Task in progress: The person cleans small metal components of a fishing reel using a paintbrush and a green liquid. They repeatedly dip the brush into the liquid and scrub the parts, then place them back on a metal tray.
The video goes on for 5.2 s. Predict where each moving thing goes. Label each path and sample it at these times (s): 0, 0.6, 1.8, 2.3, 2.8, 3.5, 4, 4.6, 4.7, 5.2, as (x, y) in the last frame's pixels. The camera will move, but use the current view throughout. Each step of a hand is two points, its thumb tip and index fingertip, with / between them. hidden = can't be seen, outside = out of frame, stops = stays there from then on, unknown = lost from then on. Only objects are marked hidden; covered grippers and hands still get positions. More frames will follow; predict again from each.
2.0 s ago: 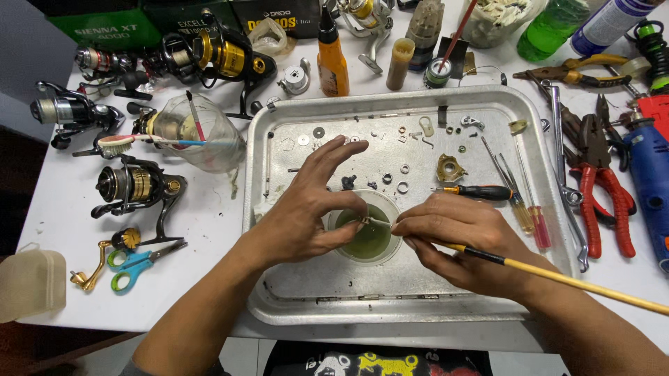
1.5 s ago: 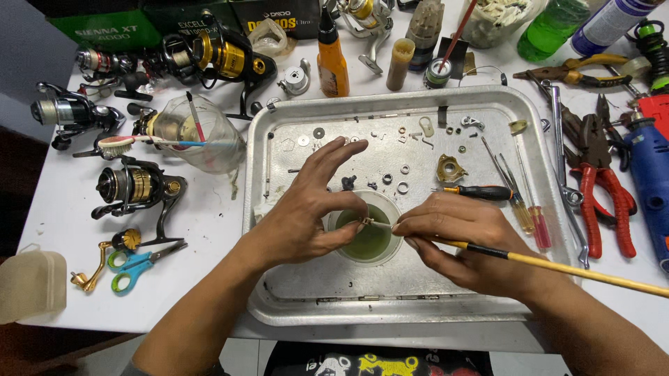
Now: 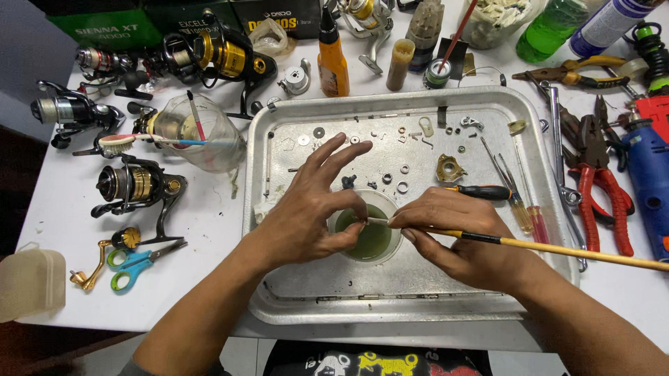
long yellow paintbrush with black band: (502, 241) (506, 258) (522, 266) (524, 265) (517, 258) (524, 240) (521, 235) (541, 226) (534, 226) (542, 237)
left hand: (361, 226)/(363, 219) (362, 221)/(362, 214) (370, 219)/(369, 213) (369, 218)/(369, 207) (370, 219)/(372, 209) (368, 218)/(382, 188) (369, 222)/(388, 193) (369, 223)/(383, 190) (368, 221)/(382, 188) (364, 218)/(377, 195)
right hand: (403, 227)/(392, 229) (404, 234)/(396, 236) (407, 234)/(396, 232) (408, 233)/(398, 233) (405, 226)/(399, 227) (410, 224)/(403, 224) (412, 221)/(402, 224) (420, 218)/(409, 219) stops

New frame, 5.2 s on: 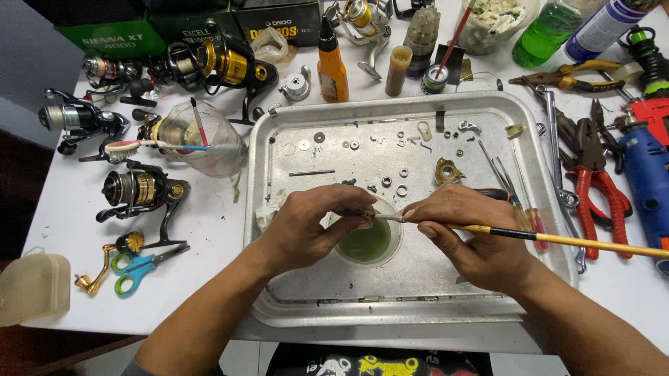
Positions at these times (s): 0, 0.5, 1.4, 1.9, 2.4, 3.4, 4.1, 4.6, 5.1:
long yellow paintbrush with black band: (537, 237) (524, 269) (529, 263) (522, 268) (507, 292) (514, 261) (512, 228) (494, 301) (496, 308)
left hand: (364, 220)/(375, 197) (364, 216)/(372, 197) (371, 221)/(379, 203) (371, 221)/(377, 207) (374, 219)/(381, 210) (369, 223)/(378, 215) (368, 225)/(378, 215) (363, 222)/(368, 207) (359, 216)/(363, 203)
right hand: (419, 222)/(407, 221) (407, 233)/(400, 230) (410, 229)/(402, 226) (410, 230)/(400, 230) (405, 238)/(397, 236) (409, 231)/(399, 231) (405, 221)/(397, 220) (399, 243)/(389, 238) (401, 242)/(386, 245)

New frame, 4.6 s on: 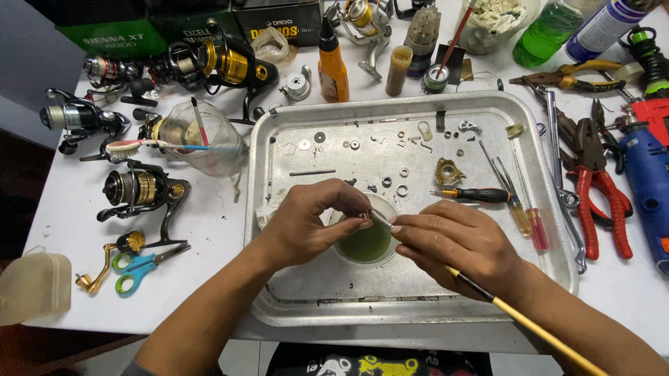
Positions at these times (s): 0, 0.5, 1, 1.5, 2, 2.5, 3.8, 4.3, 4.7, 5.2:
long yellow paintbrush with black band: (494, 301) (496, 308) (506, 313) (562, 247) (554, 291) (530, 298) (528, 204) (515, 286) (511, 180) (521, 283)
small brass reel part: (366, 215) (360, 207) (363, 212) (366, 217) (365, 224) (366, 226) (372, 231) (372, 219) (374, 230) (371, 218)
left hand: (364, 222)/(368, 207) (360, 216)/(364, 203) (361, 221)/(365, 206) (364, 222)/(371, 198) (360, 232)/(365, 213) (369, 241)/(369, 222) (374, 229)/(379, 221) (376, 228)/(377, 213) (375, 228)/(380, 221) (377, 229)/(376, 212)
right hand: (399, 243)/(390, 238) (401, 242)/(387, 245) (399, 253)/(393, 244) (434, 230)/(421, 225) (424, 259)/(417, 241) (406, 256)/(409, 237) (422, 219)/(411, 222) (406, 248)/(404, 234) (424, 199)/(417, 218) (407, 246)/(409, 234)

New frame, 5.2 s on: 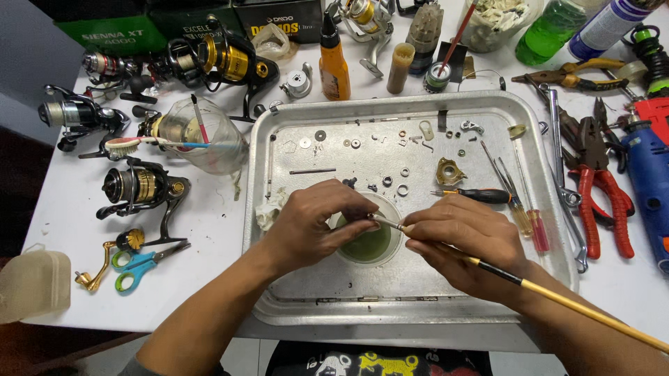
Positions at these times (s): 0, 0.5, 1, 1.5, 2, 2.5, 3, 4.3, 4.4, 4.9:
long yellow paintbrush with black band: (523, 283) (535, 272) (539, 264) (545, 268) (538, 275) (541, 271) (535, 286) (512, 269) (511, 270) (489, 263)
left hand: (377, 227)/(376, 210) (378, 231)/(381, 214) (376, 231)/(381, 214) (375, 228)/(380, 213) (376, 230)/(381, 215) (374, 228)/(382, 211) (376, 230)/(375, 215) (354, 215)/(348, 217) (349, 214)/(348, 215) (355, 232)/(349, 219)
right hand: (407, 245)/(410, 233) (416, 246)/(413, 235) (418, 242)/(411, 232) (423, 240)/(416, 232) (417, 247)/(409, 237) (420, 240)/(414, 233) (416, 248)/(413, 237) (410, 244)/(407, 235) (409, 244)/(409, 237) (401, 240)/(401, 236)

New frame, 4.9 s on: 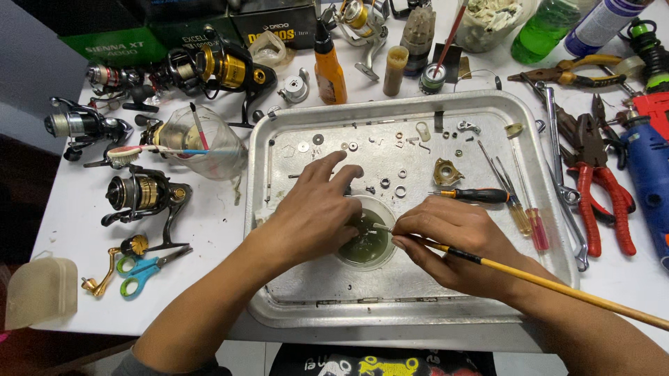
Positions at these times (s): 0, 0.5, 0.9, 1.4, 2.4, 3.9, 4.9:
long yellow paintbrush with black band: (482, 261) (479, 261) (498, 263) (499, 280) (503, 284) (505, 291) (508, 286)
left hand: (353, 233)/(346, 221) (363, 214)/(346, 218) (354, 225)/(353, 227) (359, 224)/(363, 220) (363, 221)/(354, 215) (365, 226)/(357, 220) (365, 225)/(364, 219)

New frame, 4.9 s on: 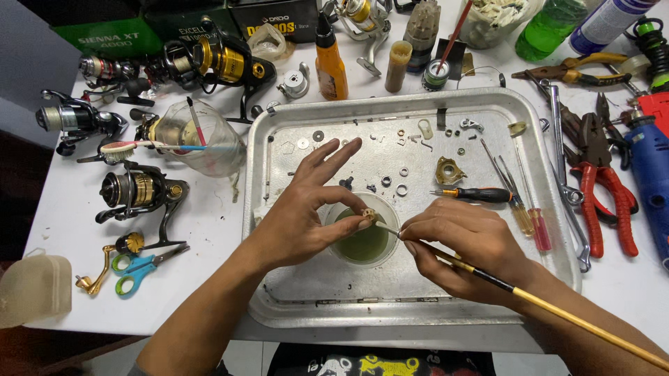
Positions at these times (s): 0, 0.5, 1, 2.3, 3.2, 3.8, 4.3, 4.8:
long yellow paintbrush with black band: (514, 290) (491, 312) (486, 303) (530, 260) (540, 271) (539, 276) (536, 285) (527, 285)
right hand: (407, 242)/(402, 236) (396, 249)/(396, 238) (393, 247)/(392, 241) (413, 232)/(408, 239) (418, 238)/(410, 236) (416, 236)/(408, 230) (412, 247)/(407, 242) (406, 246)/(406, 242)

